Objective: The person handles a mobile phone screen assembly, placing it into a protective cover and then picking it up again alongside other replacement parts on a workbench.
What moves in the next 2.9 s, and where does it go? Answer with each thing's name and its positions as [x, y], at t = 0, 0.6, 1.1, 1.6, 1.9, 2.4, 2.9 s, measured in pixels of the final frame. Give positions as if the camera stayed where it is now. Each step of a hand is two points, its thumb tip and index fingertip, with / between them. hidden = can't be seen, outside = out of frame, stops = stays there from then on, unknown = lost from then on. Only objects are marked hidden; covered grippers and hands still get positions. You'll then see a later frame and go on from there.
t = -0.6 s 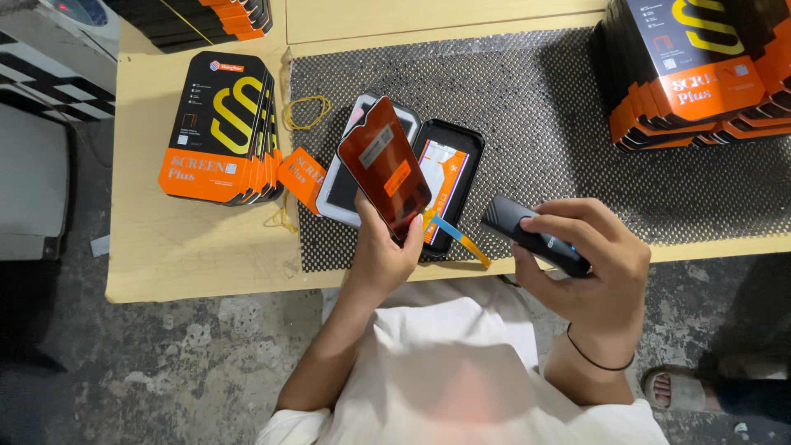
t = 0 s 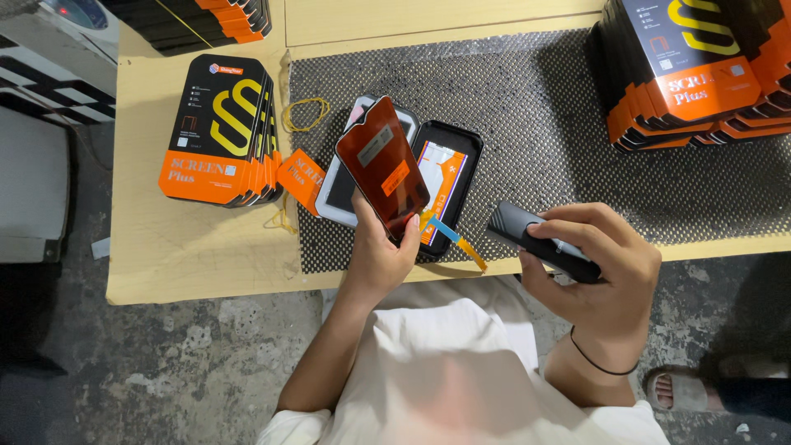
phone screen assembly with orange back and flex cable: [383, 167] [406, 188] [465, 232] [479, 215] [475, 230] [497, 269] [469, 166]
black handheld barcode scanner: [543, 242] [572, 158] [579, 158] stops
left hand: [414, 218]/[374, 174] [423, 246]/[403, 192] [455, 294]/[466, 221] [449, 301]/[443, 217] [421, 287]/[440, 217] [428, 288]/[474, 245] [377, 239]/[393, 221]
right hand: [524, 247]/[536, 233] [563, 167]/[576, 147] [517, 196]/[513, 131] [525, 182]/[523, 144] [562, 222]/[527, 149] [581, 248]/[526, 244] [478, 148]/[491, 119]

